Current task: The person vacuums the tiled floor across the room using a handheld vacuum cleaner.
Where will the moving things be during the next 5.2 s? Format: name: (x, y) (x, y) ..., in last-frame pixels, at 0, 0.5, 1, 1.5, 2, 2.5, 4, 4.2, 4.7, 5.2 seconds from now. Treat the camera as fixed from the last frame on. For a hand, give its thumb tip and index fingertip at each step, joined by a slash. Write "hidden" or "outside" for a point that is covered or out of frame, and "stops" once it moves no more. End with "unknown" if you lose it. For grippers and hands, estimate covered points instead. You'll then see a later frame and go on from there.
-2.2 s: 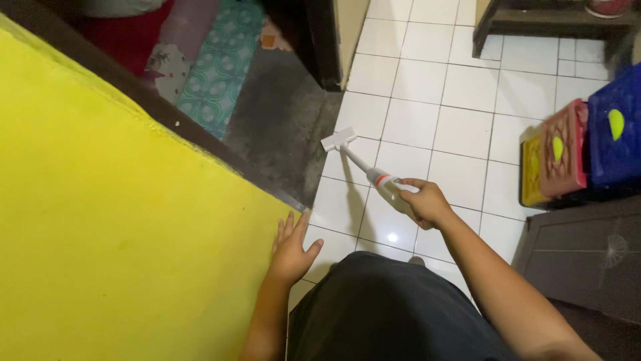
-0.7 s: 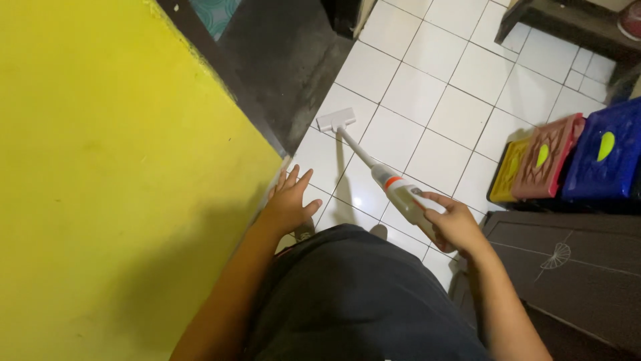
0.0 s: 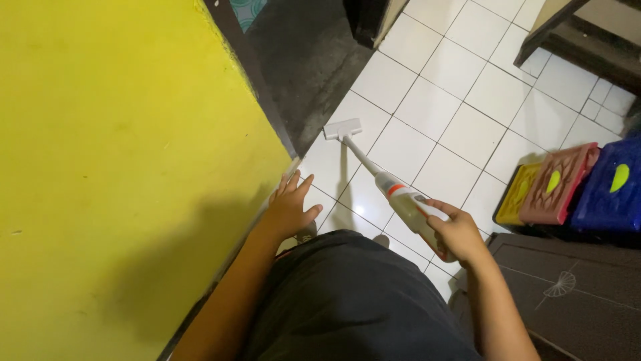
white stick vacuum cleaner with orange trim: (390, 185) (399, 195) (411, 200) (410, 183) (414, 204) (402, 179) (415, 198) (417, 204) (421, 228) (420, 204)
left hand: (319, 210)/(311, 177) (329, 211)/(321, 177) (341, 217)/(335, 183) (340, 217)/(334, 183) (347, 211)/(341, 177) (324, 211)/(317, 177) (332, 224)/(332, 190) (332, 225)/(331, 191) (337, 219)/(338, 186) (356, 214)/(361, 180)
right hand: (430, 220)/(426, 203) (439, 234)/(437, 216) (443, 241)/(443, 225) (437, 218)/(436, 202) (455, 244)/(452, 225) (430, 213)/(429, 199) (427, 236)/(433, 224) (433, 245)/(436, 230) (446, 272)/(449, 257) (432, 245)/(437, 231)

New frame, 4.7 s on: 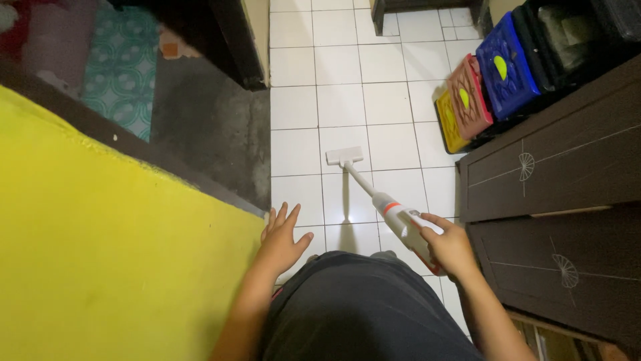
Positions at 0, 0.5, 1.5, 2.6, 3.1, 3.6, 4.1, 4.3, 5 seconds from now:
white stick vacuum cleaner with orange trim: (386, 204) (375, 184) (389, 182) (390, 169) (424, 207) (419, 183) (436, 191) (440, 199) (445, 195)
left hand: (311, 236)/(297, 206) (323, 222)/(314, 191) (329, 217)/(321, 186) (317, 221)/(308, 191) (347, 221)/(341, 190) (352, 218)/(347, 186) (399, 201)/(383, 156) unknown
right hand: (424, 231)/(421, 216) (402, 213)/(402, 199) (410, 213)/(412, 200) (408, 197)/(412, 187) (453, 250)/(452, 235) (430, 219)/(434, 207) (457, 227)/(458, 216) (460, 237)/(460, 225) (472, 232)/(472, 223)

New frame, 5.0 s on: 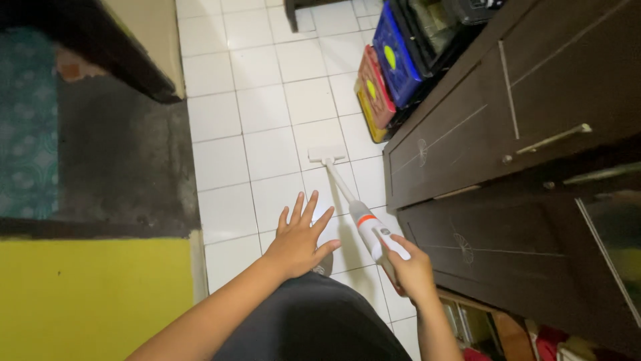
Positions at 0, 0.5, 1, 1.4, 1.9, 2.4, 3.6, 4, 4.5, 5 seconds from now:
white stick vacuum cleaner with orange trim: (362, 214) (355, 195) (367, 232) (328, 318) outside outside outside outside outside outside
left hand: (339, 245)/(331, 209) (317, 259)/(305, 227) (313, 265)/(312, 232) (276, 318)/(293, 285) outside/(258, 360) outside outside outside outside outside
right hand: (389, 250)/(392, 237) (372, 227)/(377, 216) (390, 270)/(396, 259) outside/(347, 360) outside outside outside outside outside outside

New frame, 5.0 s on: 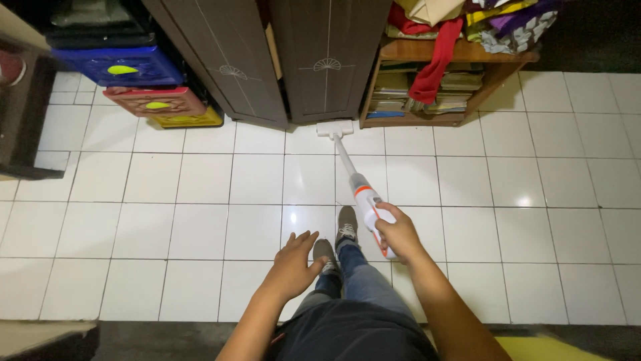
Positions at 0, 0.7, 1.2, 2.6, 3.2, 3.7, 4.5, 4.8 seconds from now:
white stick vacuum cleaner with orange trim: (361, 186) (367, 192) (386, 208) (417, 205) (427, 213) (458, 198) (475, 194) (495, 210)
left hand: (325, 260)/(316, 233) (324, 262)/(316, 234) (321, 263)/(312, 236) (329, 269)/(321, 235) (345, 262)/(336, 229) (397, 262)/(384, 231) (414, 235)/(399, 204) (431, 235)/(417, 203)
right hand: (378, 223)/(377, 205) (388, 232)/(387, 214) (418, 253)/(413, 233) (441, 249)/(441, 228) (467, 259)/(463, 241) (499, 247)/(492, 226) (501, 241)/(495, 221) (534, 257)/(525, 237)

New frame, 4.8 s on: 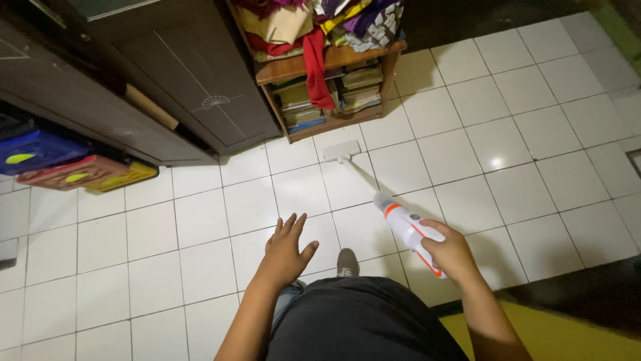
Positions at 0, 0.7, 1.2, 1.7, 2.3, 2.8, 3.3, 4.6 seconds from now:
white stick vacuum cleaner with orange trim: (386, 205) (388, 190) (407, 203) (399, 192) (378, 210) (365, 220) (343, 210) (293, 221)
left hand: (317, 244)/(304, 215) (325, 247)/(314, 216) (325, 245)/(315, 214) (319, 247)/(308, 217) (314, 249)/(305, 220) (302, 247)/(291, 218) (292, 246)/(283, 219) (242, 268)/(231, 243)
right hand: (425, 243)/(419, 224) (423, 227)/(419, 209) (438, 243)/(437, 225) (430, 228)/(427, 210) (413, 248)/(407, 228) (410, 261)/(400, 240) (379, 250)/(371, 232) (334, 237)/(330, 227)

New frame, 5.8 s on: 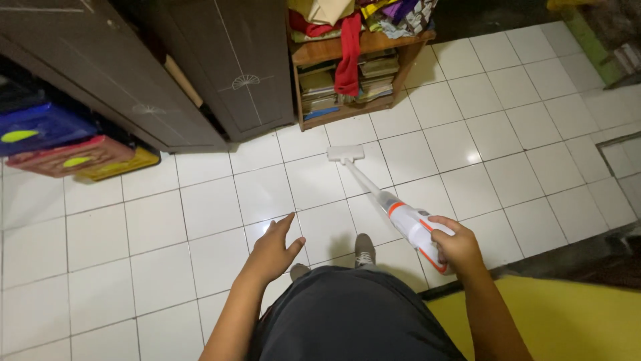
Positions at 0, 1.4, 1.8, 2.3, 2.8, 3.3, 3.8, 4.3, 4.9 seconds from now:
white stick vacuum cleaner with orange trim: (389, 203) (353, 214) (364, 233) (349, 218) (312, 235) (253, 247) (269, 227) (313, 204) (315, 216)
left hand: (303, 239)/(291, 214) (261, 261)/(255, 231) (264, 262)/(258, 234) (268, 262)/(262, 234) (262, 269)/(255, 241) (234, 284)/(226, 256) (206, 266)/(198, 239) (220, 207)/(221, 181) (243, 163)/(264, 147)
right hand: (435, 236)/(429, 221) (371, 254)/(371, 236) (410, 268)/(402, 249) (379, 257)/(375, 241) (371, 264)/(358, 249) (307, 263)/(295, 253) (325, 244)/(317, 229) (351, 243)/(350, 227) (307, 274)/(318, 264)

